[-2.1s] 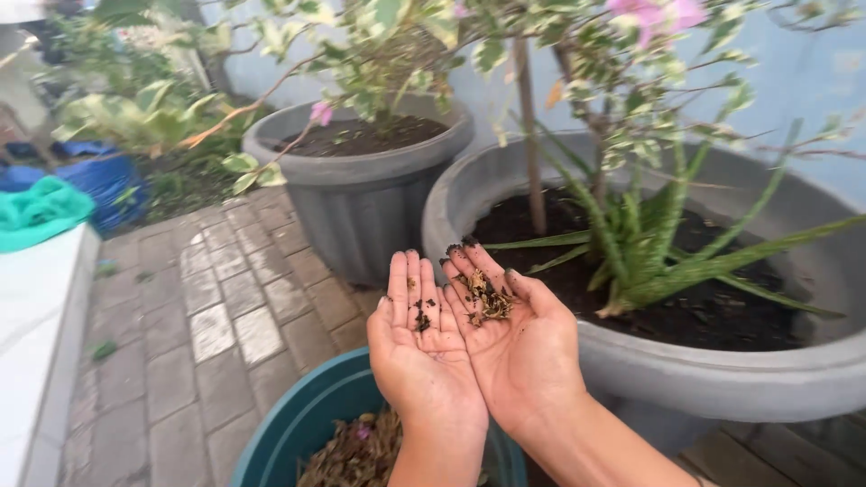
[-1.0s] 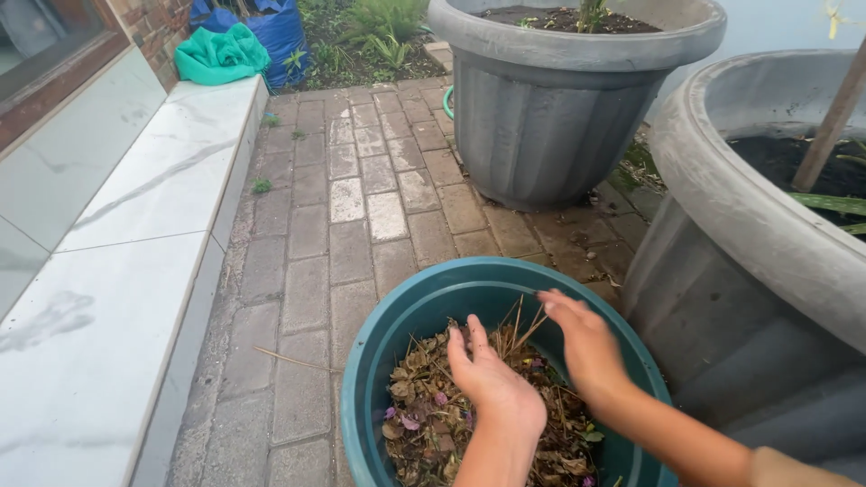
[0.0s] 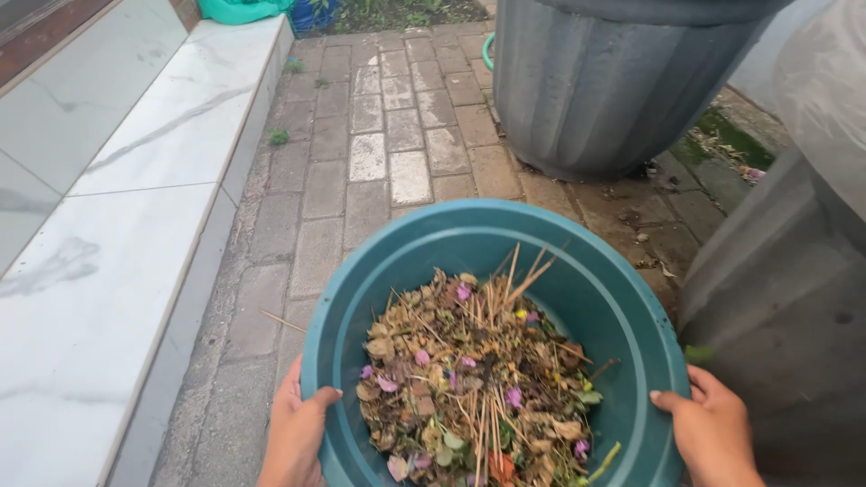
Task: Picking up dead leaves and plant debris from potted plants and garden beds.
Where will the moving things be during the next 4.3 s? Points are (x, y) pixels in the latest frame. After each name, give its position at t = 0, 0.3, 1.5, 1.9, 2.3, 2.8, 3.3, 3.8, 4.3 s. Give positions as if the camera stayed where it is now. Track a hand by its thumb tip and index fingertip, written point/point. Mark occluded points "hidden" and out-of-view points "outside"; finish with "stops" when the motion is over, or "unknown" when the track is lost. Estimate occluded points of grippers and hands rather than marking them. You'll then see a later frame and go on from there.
teal plastic basin of dead leaves: (490, 365) (448, 269) (366, 95) (371, 96) (371, 76) (384, 87) (405, 92) stops
left hand: (341, 397)/(326, 350) (295, 311)/(279, 260) (225, 124)/(215, 110) (268, 113)/(263, 98) (294, 67)/(296, 68) (311, 89)/(308, 81) (336, 93)/(326, 73) outside outside
right hand: (658, 400)/(671, 375) (623, 265)/(619, 250) (519, 96)/(516, 108) (476, 96)/(477, 105) (458, 85)/(458, 92) (459, 84)/(459, 91) (457, 93)/(465, 107) outside outside

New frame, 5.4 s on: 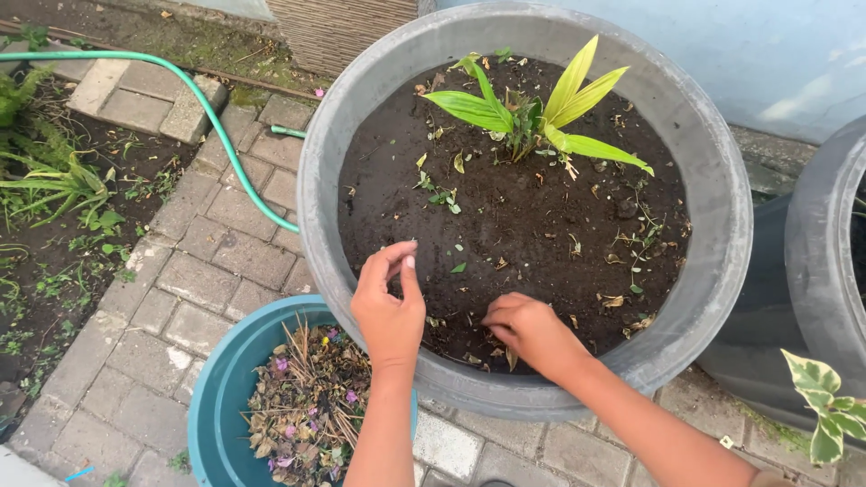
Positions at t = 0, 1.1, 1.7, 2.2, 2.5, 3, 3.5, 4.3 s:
left hand: (404, 262)/(405, 250) (499, 353)/(493, 335) (490, 325)/(487, 309) (490, 320)/(485, 304) (491, 315)/(485, 301) (499, 305)/(489, 294) (490, 307)/(482, 303) (487, 307)/(477, 303)
right hand: (494, 337)/(487, 327) (555, 336)/(554, 326) (618, 303)/(621, 290) (638, 318)/(635, 308) (649, 322)/(641, 309) (649, 322)/(646, 314) (633, 301)/(634, 294) (617, 296)/(622, 288)

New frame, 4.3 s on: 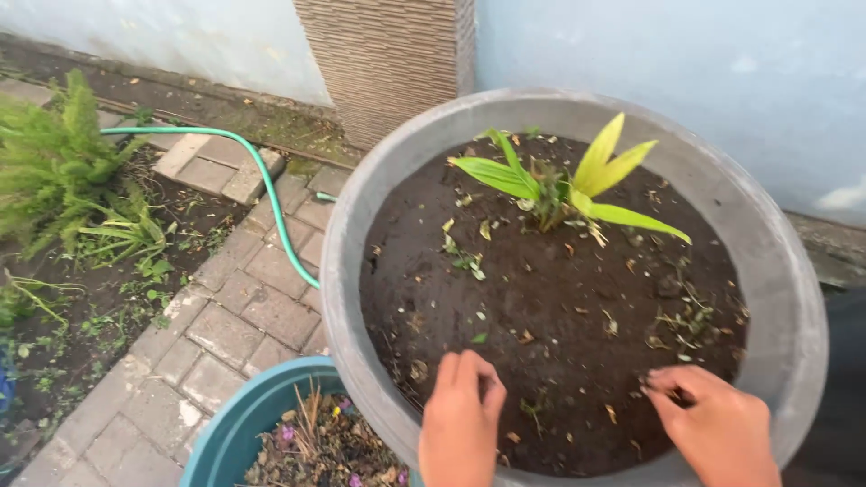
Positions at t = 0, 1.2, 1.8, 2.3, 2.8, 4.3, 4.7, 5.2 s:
handful of green and dry leaves: hidden hidden (563, 337) (612, 329) (438, 316) (416, 284) (391, 271) (377, 265)
left hand: (493, 382)/(481, 377) (497, 427)/(494, 409) (518, 369)/(532, 369) (524, 338)/(535, 313) (432, 293)/(457, 281) (405, 266)/(419, 255) (385, 253)/(403, 232) (373, 259)/(382, 246)
right hand: (655, 383)/(661, 375) (532, 337)/(531, 325) (575, 315)/(561, 313) (613, 305)/(594, 302) (577, 245)/(586, 248) (487, 214)/(502, 215) (453, 218)/(462, 203) (453, 233)/(460, 237)

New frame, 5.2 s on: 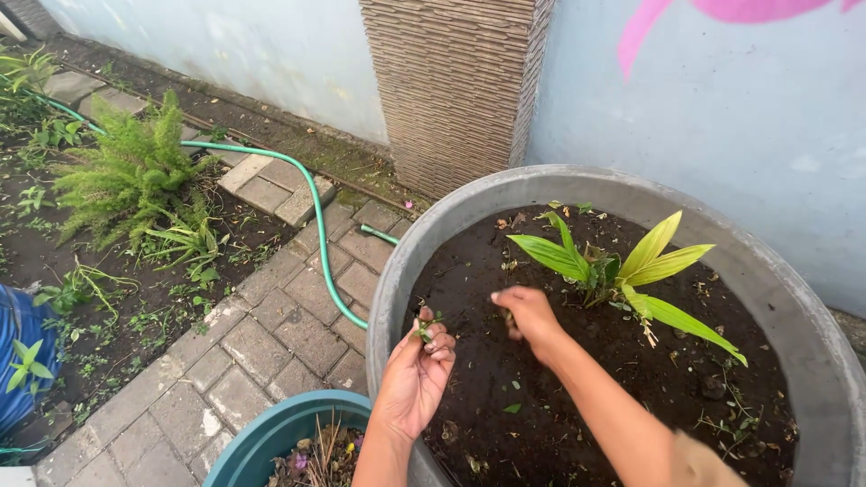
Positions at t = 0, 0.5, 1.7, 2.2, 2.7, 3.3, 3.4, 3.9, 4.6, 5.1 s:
handful of green and dry leaves: (426, 331) (415, 340) (431, 354) (448, 371) hidden hidden hidden hidden (566, 382) (578, 356)
left hand: (424, 325)/(434, 313) (403, 318)/(418, 330) (436, 331)/(451, 304) (448, 338)/(455, 351) (471, 435)/(465, 426) (476, 462)/(464, 447) (485, 465)/(467, 457) (480, 400)/(470, 420) (508, 361)/(534, 318) (520, 322)/(546, 296)
right hand: (495, 302)/(500, 306) (443, 431)/(459, 421) (516, 412)/(521, 405) outside outside outside outside outside (641, 374)/(594, 332) (652, 345)/(594, 298)

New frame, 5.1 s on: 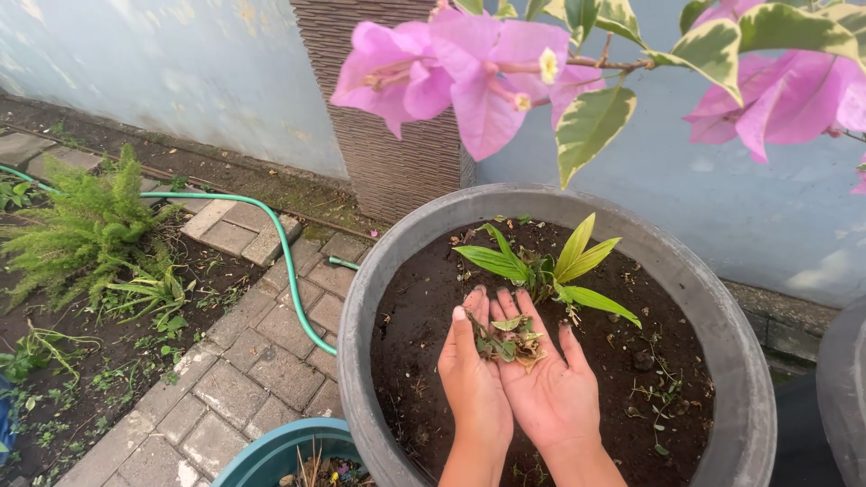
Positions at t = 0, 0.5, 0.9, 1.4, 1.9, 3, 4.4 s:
handful of green and dry leaves: (507, 341) (491, 326) (476, 322) (412, 342) (288, 387) outside hidden
left hand: (454, 317)/(478, 294) (416, 318)/(445, 279) (382, 324)/(428, 271) (312, 358)/(360, 295) (174, 428)/(225, 347) outside outside
right hand: (565, 324)/(517, 291) (559, 307)/(503, 281) (554, 307)/(489, 273) (486, 314)/(420, 288) (362, 336)/(290, 327) (251, 462)/(183, 479) outside

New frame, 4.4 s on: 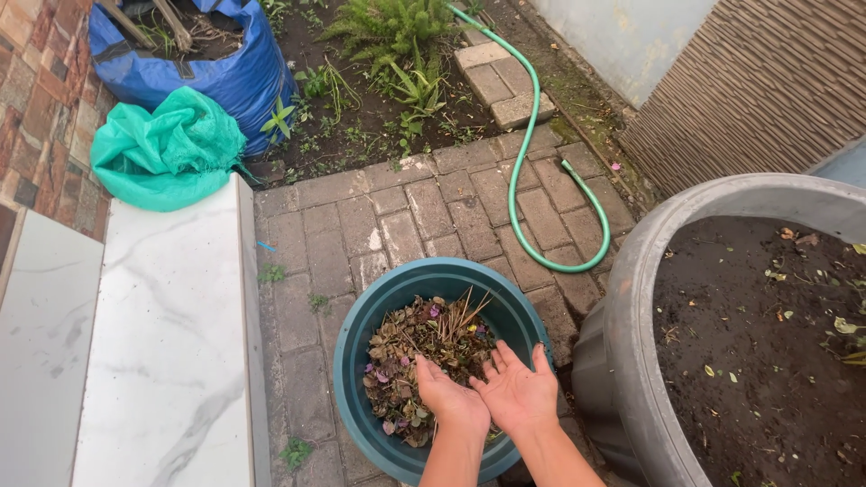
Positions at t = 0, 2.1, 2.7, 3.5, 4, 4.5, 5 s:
small bunch of weed sprigs and twigs: hidden outside outside (734, 426) (763, 426) (766, 395) (795, 455)
left hand: (418, 358)/(434, 356) (696, 427)/(695, 417) (726, 460)/(734, 424) (710, 409)/(740, 419) (753, 397)/(752, 404) (782, 399)/(768, 413) (797, 444)/(814, 434)
right hand: (544, 343)/(497, 343) outside outside outside outside outside outside

